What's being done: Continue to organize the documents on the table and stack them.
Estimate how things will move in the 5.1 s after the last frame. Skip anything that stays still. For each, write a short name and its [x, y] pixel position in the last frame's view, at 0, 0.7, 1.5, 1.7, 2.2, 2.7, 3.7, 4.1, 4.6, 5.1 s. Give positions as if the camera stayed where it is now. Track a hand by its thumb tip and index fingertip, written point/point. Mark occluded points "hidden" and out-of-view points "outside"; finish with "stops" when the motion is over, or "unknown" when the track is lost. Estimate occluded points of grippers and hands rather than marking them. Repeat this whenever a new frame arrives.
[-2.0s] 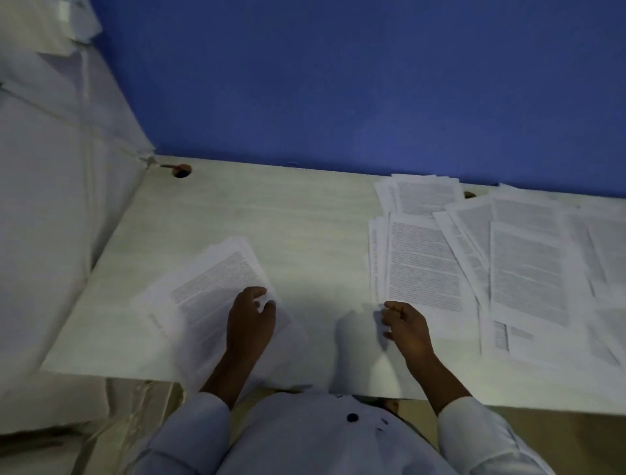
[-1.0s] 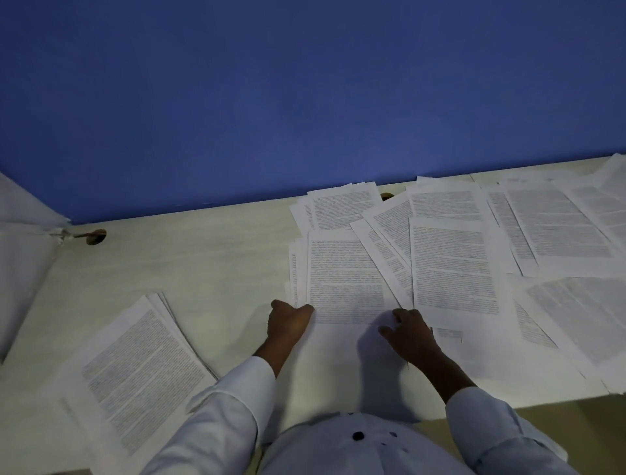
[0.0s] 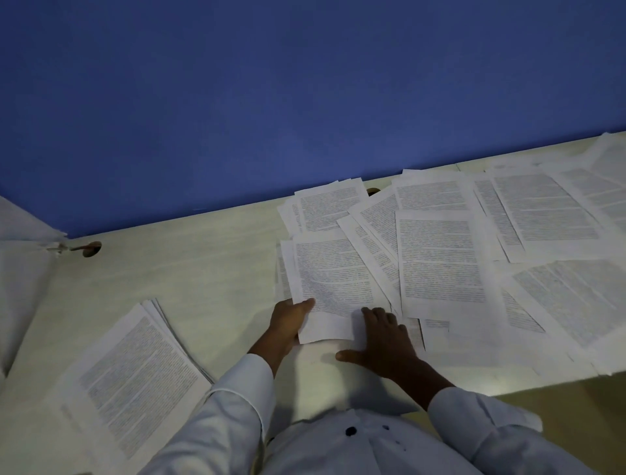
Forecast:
stack of printed sheets: [333, 284] [351, 276] [339, 283] [357, 269] [366, 271] [347, 284] [301, 314] [296, 304] [271, 316] [267, 313]
left hand: [316, 300]/[311, 300] [304, 291]/[282, 289] [312, 266]/[319, 284] [308, 282]/[297, 274] [326, 286]/[306, 292] [297, 304]/[297, 306] [271, 339]/[278, 326] [280, 312]/[275, 306] [252, 323]/[250, 330] [258, 327]/[254, 321]
right hand: [336, 354]/[361, 309] [367, 317]/[368, 322] [360, 331]/[361, 311] [377, 308]/[375, 309] [390, 307]/[384, 305] [369, 316]/[373, 308] [348, 316]/[371, 309] [330, 285]/[336, 285] [309, 280]/[334, 247] [338, 255]/[339, 246]

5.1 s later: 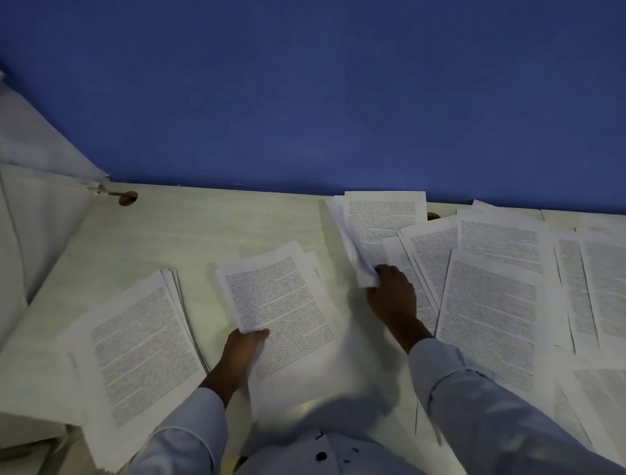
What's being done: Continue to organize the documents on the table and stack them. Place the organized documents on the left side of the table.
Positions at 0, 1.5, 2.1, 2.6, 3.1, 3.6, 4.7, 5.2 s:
stack of printed sheets: [282, 321] [292, 288] [250, 250] [198, 288] [135, 343] [144, 347] stops
left hand: [269, 337]/[267, 326] [260, 303]/[260, 288] [236, 303]/[224, 297] [178, 340]/[169, 319] [76, 376]/[76, 362] [94, 372]/[97, 365] [356, 342]/[353, 332] [429, 309]/[412, 309]
right hand: [375, 284]/[377, 274] [336, 312]/[335, 310] [334, 283]/[314, 288] [277, 306]/[276, 306] [196, 379]/[185, 380] [248, 385]/[244, 390] [469, 358]/[463, 357] [547, 325]/[556, 324]

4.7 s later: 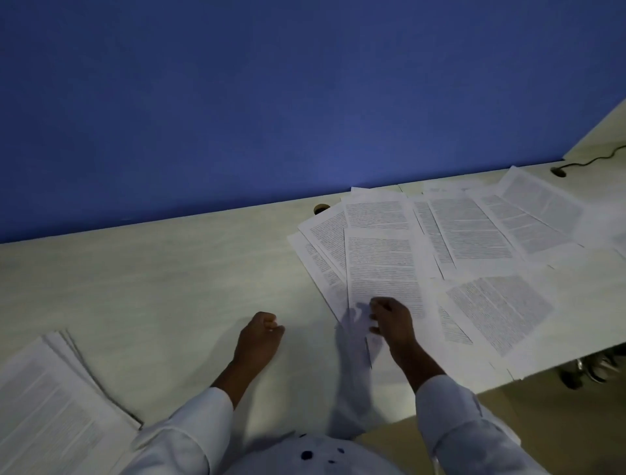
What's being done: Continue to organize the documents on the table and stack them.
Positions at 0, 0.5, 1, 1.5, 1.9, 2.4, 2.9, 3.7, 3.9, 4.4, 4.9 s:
stack of printed sheets: [379, 272] [373, 276] [368, 282] [329, 281] [331, 278] [333, 312] [334, 293] [328, 231] [327, 215] [308, 190] [299, 215]
left hand: [281, 329]/[277, 321] [335, 279]/[323, 285] [371, 263]/[357, 270] [323, 277]/[315, 274] [335, 274]/[321, 274] [348, 289]/[332, 281] [334, 272]/[317, 262] [336, 217]/[323, 206] [331, 213]/[316, 198] [333, 222]/[314, 204] [321, 248]/[305, 231]
right hand: [372, 305]/[368, 306] [419, 263]/[425, 262] [416, 262]/[423, 273] [431, 260]/[429, 265] [400, 229]/[379, 236] [378, 285]/[365, 278] [359, 281]/[353, 269] [405, 231]/[372, 243] [401, 237]/[372, 245] [385, 254]/[358, 268] [411, 241]/[363, 246]

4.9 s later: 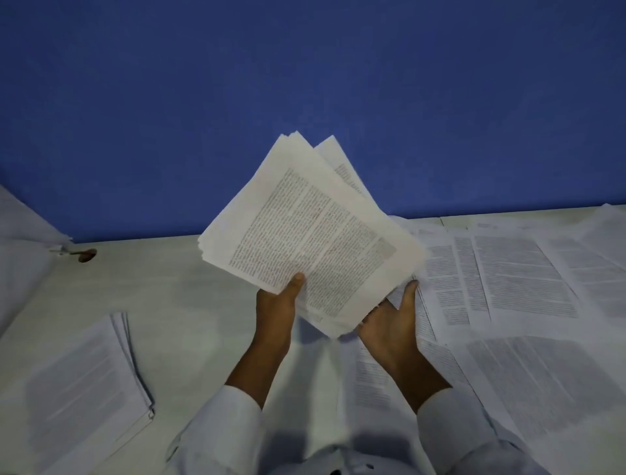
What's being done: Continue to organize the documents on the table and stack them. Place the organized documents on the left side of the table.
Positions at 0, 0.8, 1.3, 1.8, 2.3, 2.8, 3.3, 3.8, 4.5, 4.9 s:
stack of printed sheets: [311, 240] [264, 316] [206, 367] [136, 391] [108, 400] [94, 379] stops
stack of printed sheets: [379, 372] [379, 372] [379, 372] [379, 372] [379, 372] [379, 372] [379, 372] [379, 372] [402, 349] [417, 342]
left hand: [304, 273]/[290, 255] [222, 343]/[230, 321] [138, 374]/[155, 359] [58, 416]/[57, 401] [18, 433]/[12, 427] [128, 388]/[131, 375] [269, 373]/[269, 364] [355, 353]/[336, 342] [389, 347]/[385, 337] [407, 324]/[399, 320]
right hand: [408, 279]/[366, 277] [323, 308]/[307, 309] [198, 347]/[198, 345] [120, 386]/[125, 374] [114, 388]/[129, 376] [231, 388]/[231, 389] [359, 395]/[361, 391] [424, 363]/[433, 362] [457, 357]/[455, 359] [465, 350]/[462, 352]

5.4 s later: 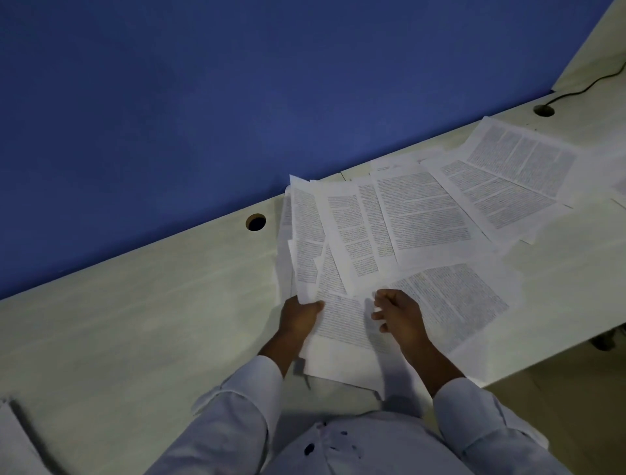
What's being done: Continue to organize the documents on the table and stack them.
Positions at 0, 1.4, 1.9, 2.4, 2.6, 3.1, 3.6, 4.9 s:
stack of printed sheets: [337, 313] [233, 298] [245, 298] [247, 285] [253, 282] [241, 302] [255, 318] [205, 243]
left hand: [323, 302]/[314, 295] [177, 336]/[173, 316] [149, 338]/[165, 318] [125, 316]/[130, 316] [141, 334]/[149, 341] [128, 310]/[142, 300] [183, 335]/[198, 316] [155, 303]/[128, 288]
right hand: [376, 295]/[373, 298] [273, 304]/[262, 299] [272, 311]/[265, 294] [276, 301]/[273, 284] [286, 299]/[283, 280] [266, 322]/[260, 301] [266, 329]/[262, 310] [273, 273]/[252, 287]

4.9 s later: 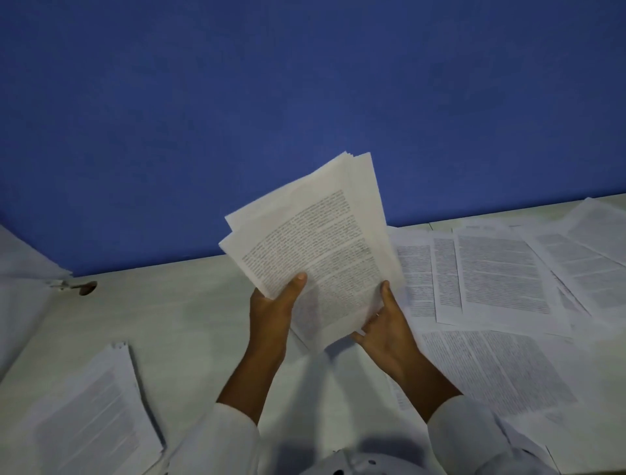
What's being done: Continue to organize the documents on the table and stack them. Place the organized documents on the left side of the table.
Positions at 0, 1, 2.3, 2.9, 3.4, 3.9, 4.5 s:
stack of printed sheets: [313, 253] [315, 387] [113, 431] [106, 413] stops
left hand: [302, 274]/[286, 258] [276, 389]/[290, 381] outside [95, 434]/[97, 424] [231, 378]/[231, 370] [348, 336]/[343, 328] [382, 293]/[356, 293]
right hand: [380, 282]/[356, 292] [341, 329]/[326, 337] [136, 429]/[134, 419] [222, 413]/[225, 400] [311, 386]/[325, 381] [425, 322]/[432, 320] [463, 329]/[458, 325]

